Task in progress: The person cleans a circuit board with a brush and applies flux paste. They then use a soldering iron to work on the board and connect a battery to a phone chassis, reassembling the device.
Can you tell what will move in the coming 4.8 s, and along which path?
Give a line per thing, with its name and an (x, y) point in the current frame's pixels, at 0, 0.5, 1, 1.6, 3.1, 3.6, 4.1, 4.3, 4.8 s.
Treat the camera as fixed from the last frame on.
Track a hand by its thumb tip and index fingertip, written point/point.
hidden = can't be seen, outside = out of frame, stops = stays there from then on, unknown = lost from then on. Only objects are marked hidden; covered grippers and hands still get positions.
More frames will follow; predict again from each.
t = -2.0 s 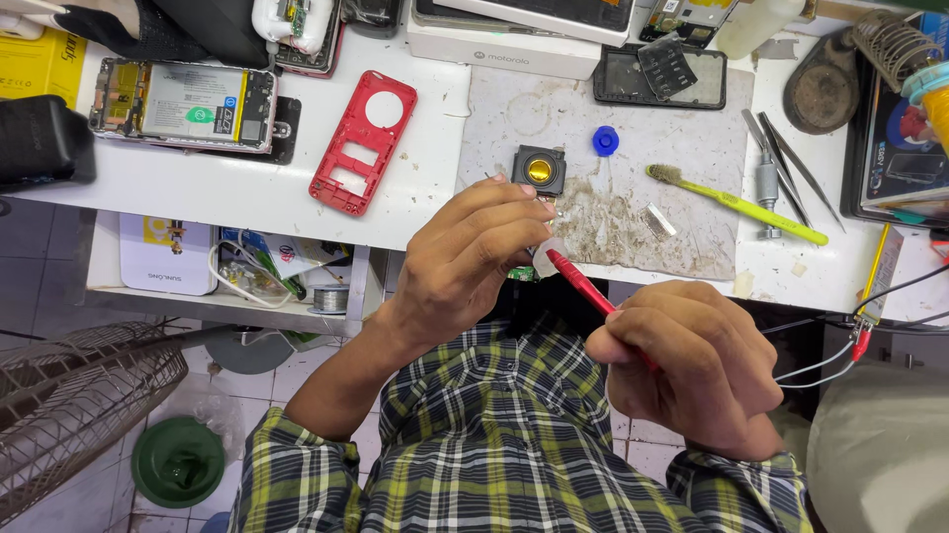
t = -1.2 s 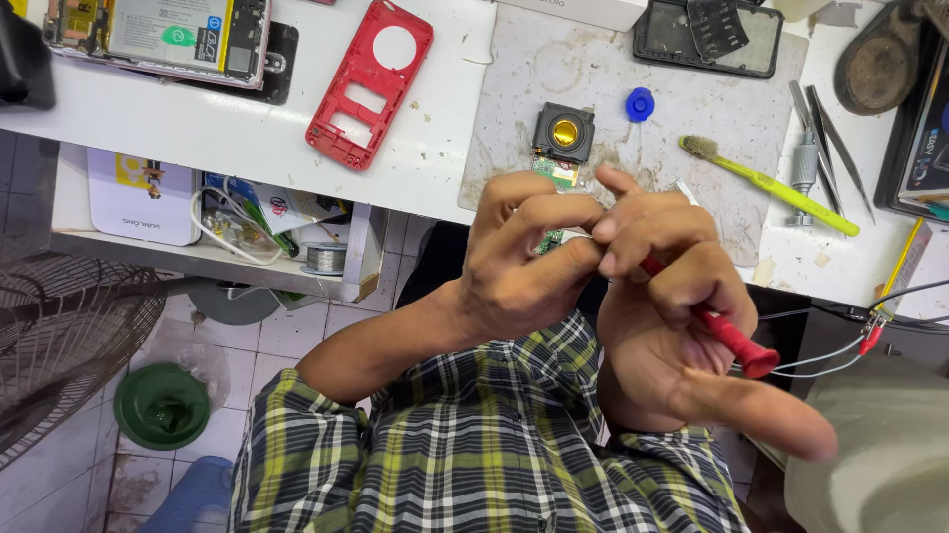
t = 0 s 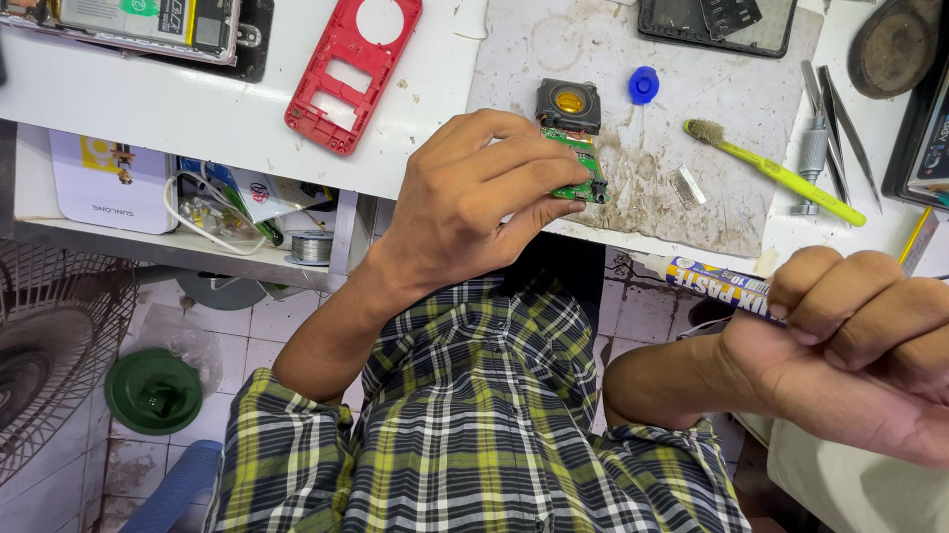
flux paste syringe with red plunger: (744, 293) (742, 301) (613, 358) (585, 342) (646, 295) (636, 285) (625, 276) (625, 276) (607, 272)
green phone circuit board with speaker: (569, 145) (561, 161) stops
left hand: (575, 206)/(576, 178) (549, 242)/(564, 206) (584, 333)/(588, 313) (575, 328)/(590, 306) (554, 268)/(546, 208) (546, 264)/(551, 211) (554, 267)/(553, 211) stops
right hand: outside/(939, 361) outside/(901, 377) (790, 471)/(712, 448) (628, 511)/(620, 489) (925, 436)/(776, 387) outside/(778, 360) (924, 388)/(778, 350) (938, 394)/(778, 347) (872, 378)/(746, 346)

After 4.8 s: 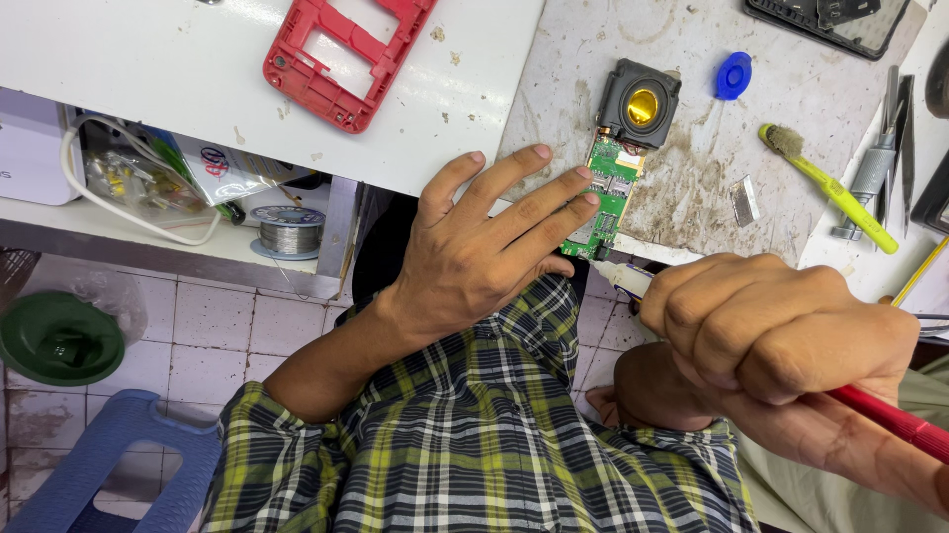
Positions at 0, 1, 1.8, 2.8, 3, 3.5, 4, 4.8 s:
flux paste syringe with red plunger: (652, 287) (661, 287) (659, 290) (691, 301) (687, 297) (683, 296) (682, 298) (702, 300)
right hand: outside/(794, 382) outside/(804, 383) outside/(801, 386) outside/(810, 411) outside/(801, 402) outside/(792, 394) outside/(796, 402) outside/(825, 414)

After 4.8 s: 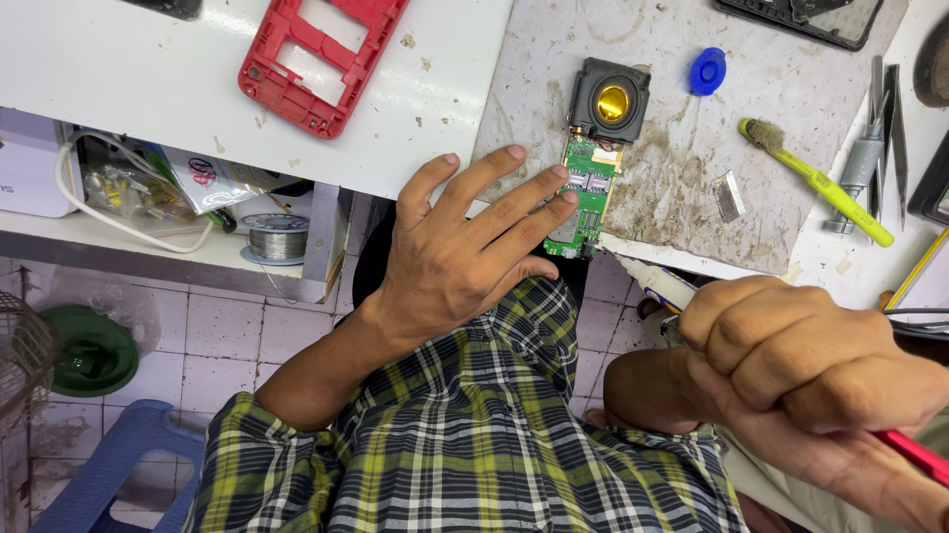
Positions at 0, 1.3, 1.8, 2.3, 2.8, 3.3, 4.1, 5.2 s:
flux paste syringe with red plunger: (688, 299) outside (862, 8) (888, 56) stops
green phone circuit board with speaker: (596, 157) (596, 157) (596, 157) (586, 150) (494, 144) (485, 146) (555, 152) (588, 160)
left hand: (560, 272)/(566, 202) (548, 276)/(548, 194) (551, 286)/(553, 183) (600, 165)/(580, 80) (487, 149)/(468, 53) (480, 151)/(462, 54) (576, 169)/(577, 35) (601, 173)/(626, 87)
right hand: outside/(817, 413) outside/(921, 92) (842, 29)/(869, 18) (743, 157)/(770, 139) (690, 199)/(703, 190) (679, 203)/(689, 198) (687, 201)/(693, 189) (627, 180)/(634, 176)

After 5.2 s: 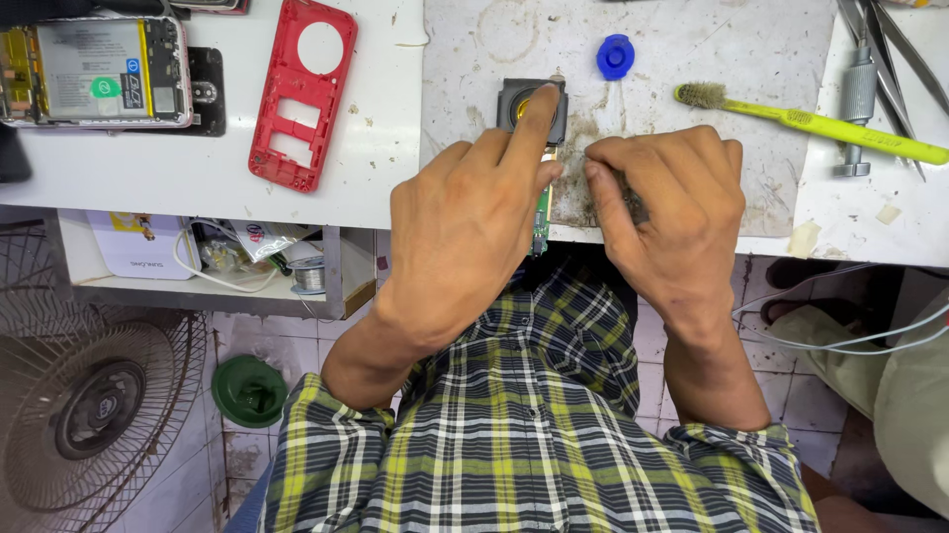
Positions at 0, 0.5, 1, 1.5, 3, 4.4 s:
green phone circuit board with speaker: (546, 160) (537, 164) (537, 158) (526, 171) (532, 177) (552, 163)
left hand: (552, 169)/(546, 89) (519, 261)/(525, 200) (505, 261)/(509, 179) (491, 259)/(503, 169) (512, 276)/(506, 189) (390, 371)/(389, 357)
right hand: (597, 170)/(598, 165) (539, 269)/(563, 224) (526, 263)/(552, 226) (528, 268)/(587, 172) (558, 275)/(570, 240) (501, 332)/(493, 308)

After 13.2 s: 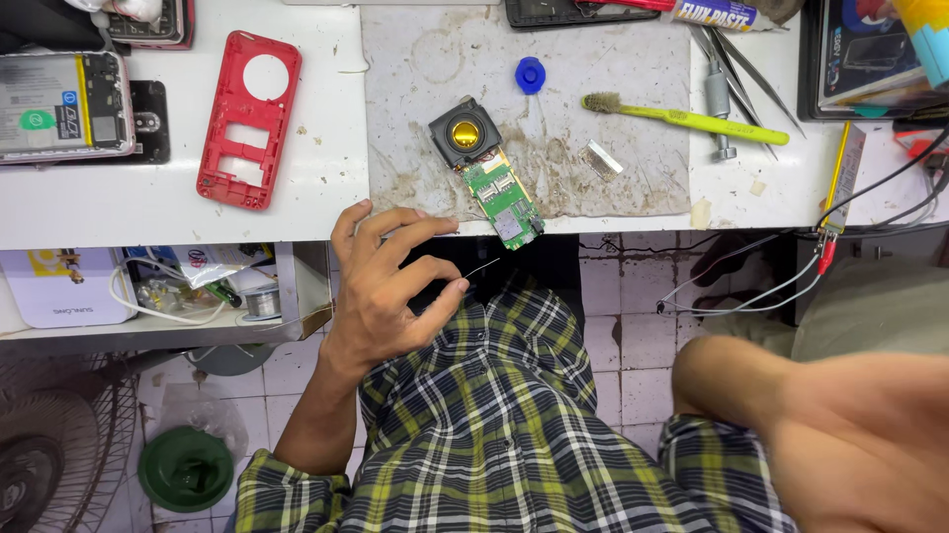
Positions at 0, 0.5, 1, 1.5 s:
thin piece of solder wire: (477, 269) (503, 310) (490, 279) (482, 263)
left hand: (461, 286)/(448, 285) (497, 322)/(483, 311) (470, 294)/(459, 289) (453, 274)/(448, 267)
right hand: (872, 487)/(945, 480) (520, 313)/(525, 303) (682, 210)/(699, 175) outside

